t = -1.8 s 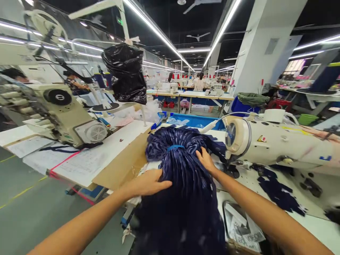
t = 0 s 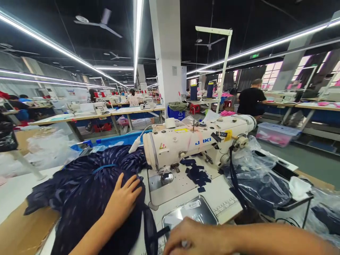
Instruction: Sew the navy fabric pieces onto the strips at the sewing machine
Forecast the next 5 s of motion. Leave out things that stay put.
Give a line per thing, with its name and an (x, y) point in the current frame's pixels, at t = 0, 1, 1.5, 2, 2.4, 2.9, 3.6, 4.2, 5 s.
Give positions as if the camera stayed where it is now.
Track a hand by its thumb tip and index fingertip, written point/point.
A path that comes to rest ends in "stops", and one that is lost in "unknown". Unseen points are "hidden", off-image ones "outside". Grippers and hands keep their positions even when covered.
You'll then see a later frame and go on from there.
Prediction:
small navy fabric piece: hidden hidden (168, 188) (169, 190) (170, 189) (169, 190) (164, 181) stops
left hand: (129, 196)/(142, 191) (161, 196)/(165, 198) (164, 204)/(172, 195) (169, 206)/(172, 198) (169, 205)/(171, 202) (168, 202)/(171, 198) (166, 197)/(171, 190) (167, 192)/(170, 186) (159, 191)/(165, 189)
right hand: outside (176, 183)/(175, 188) (179, 183)/(178, 183) (171, 186)/(170, 189) (171, 184)/(172, 188) (172, 189)/(169, 191) (175, 182)/(166, 184) (176, 180)/(166, 181) (170, 186)/(164, 186)

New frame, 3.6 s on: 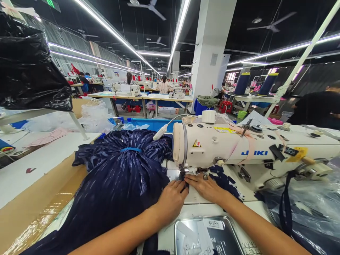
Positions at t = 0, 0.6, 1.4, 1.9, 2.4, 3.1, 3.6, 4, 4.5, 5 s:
left hand: (182, 196)/(188, 189) (184, 190)/(187, 185) (176, 187)/(182, 186) (174, 193)/(182, 187) (173, 190)/(181, 186) (168, 182)/(181, 181) (173, 178)/(174, 175) (174, 175)/(178, 171) (174, 174)/(178, 172) (175, 172)/(177, 169)
right hand: (195, 183)/(183, 181) (195, 181)/(184, 178) (188, 186)/(181, 183) stops

